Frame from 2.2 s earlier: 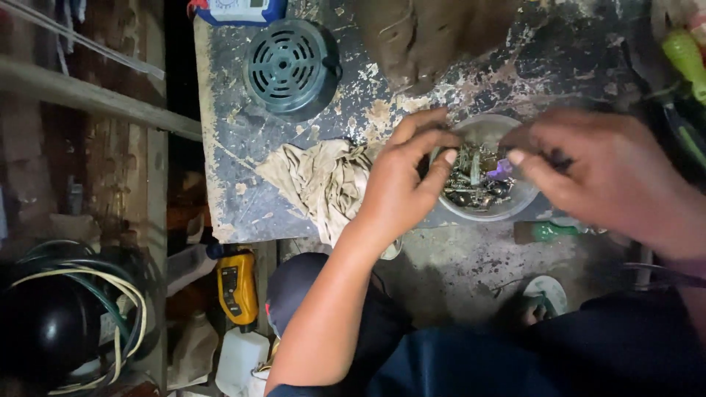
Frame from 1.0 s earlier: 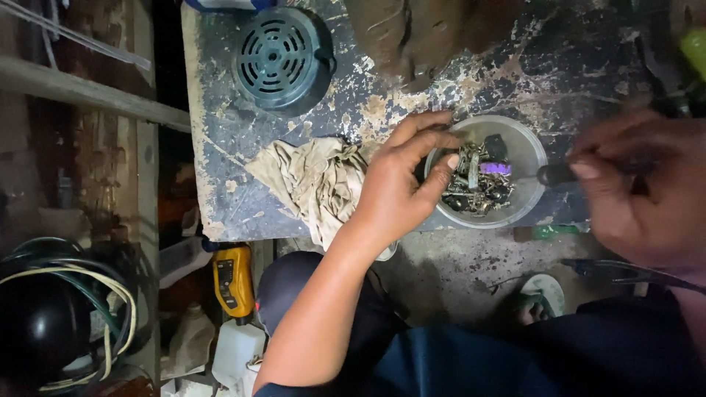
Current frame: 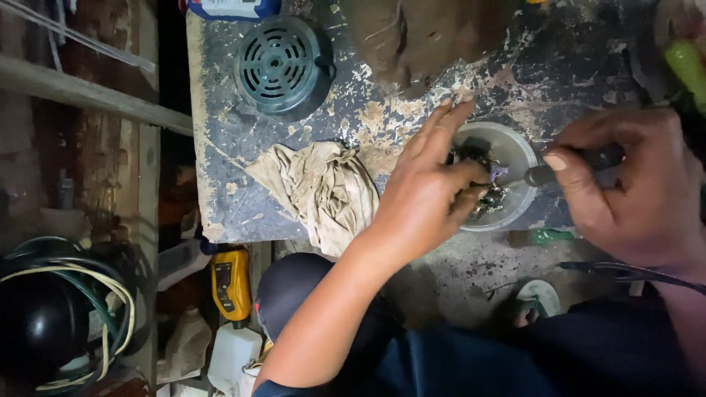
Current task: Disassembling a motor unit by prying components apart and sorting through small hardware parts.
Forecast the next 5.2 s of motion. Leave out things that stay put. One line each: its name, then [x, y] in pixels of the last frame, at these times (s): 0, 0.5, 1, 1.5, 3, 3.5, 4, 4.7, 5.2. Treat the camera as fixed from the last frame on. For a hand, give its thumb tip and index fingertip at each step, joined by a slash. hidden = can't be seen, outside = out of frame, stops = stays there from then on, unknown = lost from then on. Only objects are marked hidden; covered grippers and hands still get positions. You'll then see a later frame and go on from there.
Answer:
black-handled screwdriver: [552, 171] [576, 173] [627, 182] [610, 188] [575, 185] [551, 171] [555, 173] [565, 178] [547, 185]
left hand: [485, 195]/[485, 191] [493, 191]/[481, 215] [486, 192]/[500, 209] [493, 164]/[493, 166] unknown
right hand: [549, 155]/[576, 143] [573, 151]/[602, 139] [625, 157]/[628, 178] [613, 160]/[619, 171] [589, 161]/[636, 137] [560, 157]/[583, 138] [562, 153]/[563, 155] [578, 157]/[597, 152] [548, 168]/[551, 171]

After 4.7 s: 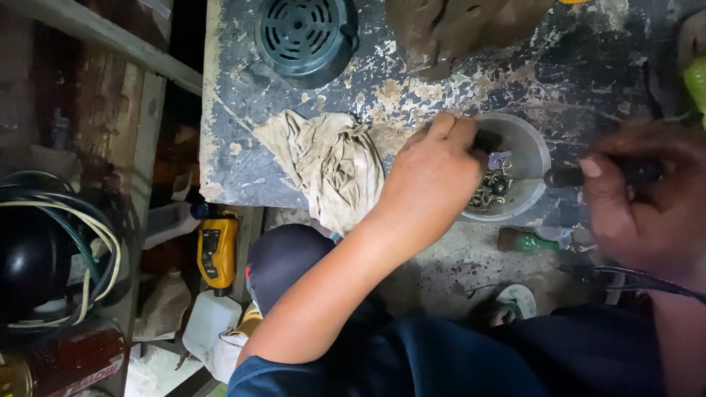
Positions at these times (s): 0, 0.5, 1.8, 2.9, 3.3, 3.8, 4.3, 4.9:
black-handled screwdriver: [574, 176] [556, 180] [553, 160] [567, 156] [563, 160] [551, 175] [542, 174] [540, 172]
left hand: [459, 178]/[455, 170] [458, 184]/[466, 180] [448, 184]/[488, 174] [438, 149]/[451, 132] [489, 176]/[469, 197] [453, 171]/[452, 191] [459, 172]/[466, 193] [454, 177]/[462, 193]
right hand: [590, 157]/[609, 153] [560, 162]/[562, 167] [558, 158]/[558, 162] [573, 148]/[615, 134] [568, 148]/[598, 136] [557, 168]/[592, 143] [546, 170]/[555, 177] [543, 167]/[569, 157]

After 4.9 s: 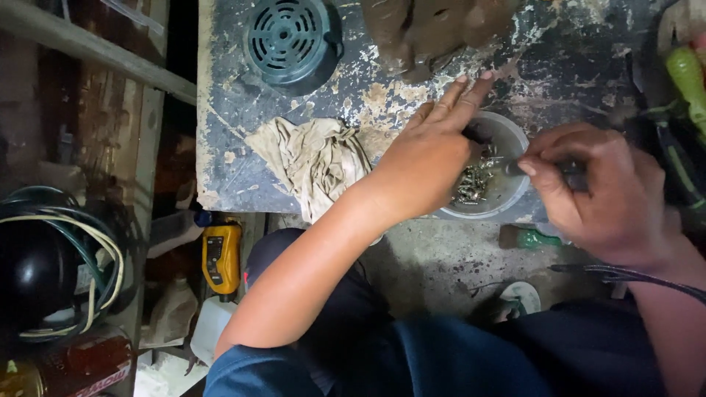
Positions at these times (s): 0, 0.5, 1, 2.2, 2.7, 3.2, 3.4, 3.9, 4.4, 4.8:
black-handled screwdriver: [523, 168] [522, 167] [513, 183] [524, 165] [526, 167] [523, 162] [533, 159] [533, 161] [533, 165] [538, 166]
left hand: [441, 176]/[449, 192] [431, 179]/[433, 196] [433, 182]/[439, 199] [434, 177]/[427, 198] [444, 181]/[439, 197] [451, 178]/[437, 193] [472, 178]/[444, 204] [475, 178]/[454, 199] [459, 166]/[459, 181] [457, 172]/[453, 193]
right hand: [526, 163]/[550, 152] [526, 166]/[528, 174] [515, 175]/[523, 185] [529, 162]/[531, 178] [529, 160]/[533, 180] [526, 149]/[565, 139] [540, 140]/[578, 130] [536, 140]/[574, 132] [537, 145]/[571, 135] [543, 148]/[579, 136]

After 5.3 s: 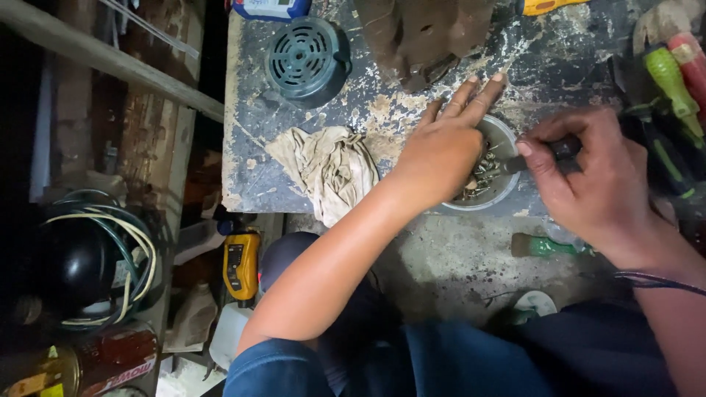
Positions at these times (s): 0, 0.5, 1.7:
left hand: [457, 165]/[460, 187] [439, 172]/[459, 191] outside
right hand: [525, 147]/[549, 130] [532, 145]/[557, 124] [535, 135]/[561, 119]

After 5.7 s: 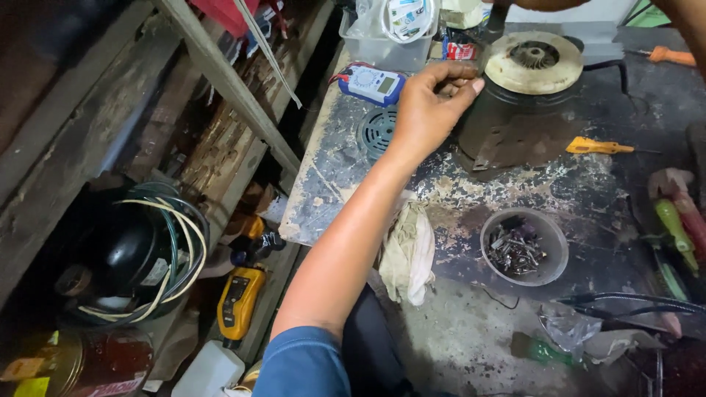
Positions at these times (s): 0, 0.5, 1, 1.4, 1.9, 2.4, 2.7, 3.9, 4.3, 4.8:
teal vented motor fan cover: [378, 135] [378, 135] [378, 135] [378, 135] [384, 146] [392, 138] [403, 139] [422, 158] [421, 159] [419, 151]
left hand: [478, 86]/[476, 72] [476, 85]/[473, 75] [462, 74]/[455, 71] [369, 105]/[367, 106] [386, 134]/[385, 131] [395, 146]/[392, 137] [397, 140]/[393, 128] [405, 157]/[398, 155] [403, 159]/[397, 156] [385, 137]/[384, 141]

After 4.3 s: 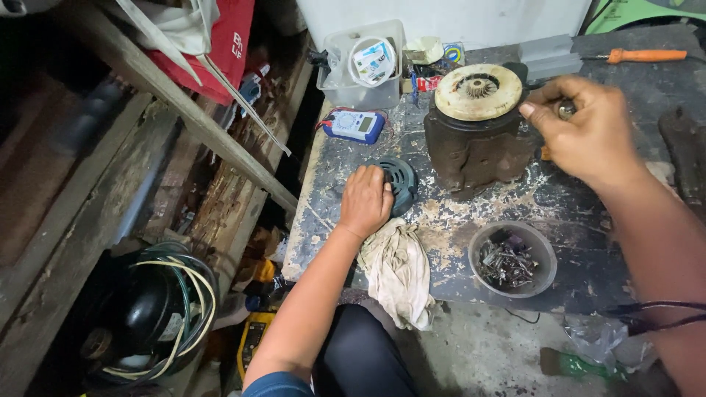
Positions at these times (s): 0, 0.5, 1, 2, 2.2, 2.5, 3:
black-handled screwdriver: [564, 109] [563, 113] [562, 109] [640, 124] [632, 155] hidden hidden
teal vented motor fan cover: [392, 185] [388, 179] [453, 72] [597, 72] [607, 75] [594, 87] [570, 84]
left hand: [387, 186]/[381, 183] [366, 169]/[367, 171] [370, 67]/[374, 78] [498, 53]/[487, 63] [490, 56]/[482, 62] [494, 58]/[483, 63] [506, 83]/[502, 74]
right hand: [525, 107]/[531, 107] [531, 111]/[524, 101] [530, 108]/[527, 101] [596, 115]/[597, 111] [587, 147]/[588, 140] [563, 214]/[549, 212] [582, 197]/[570, 176]

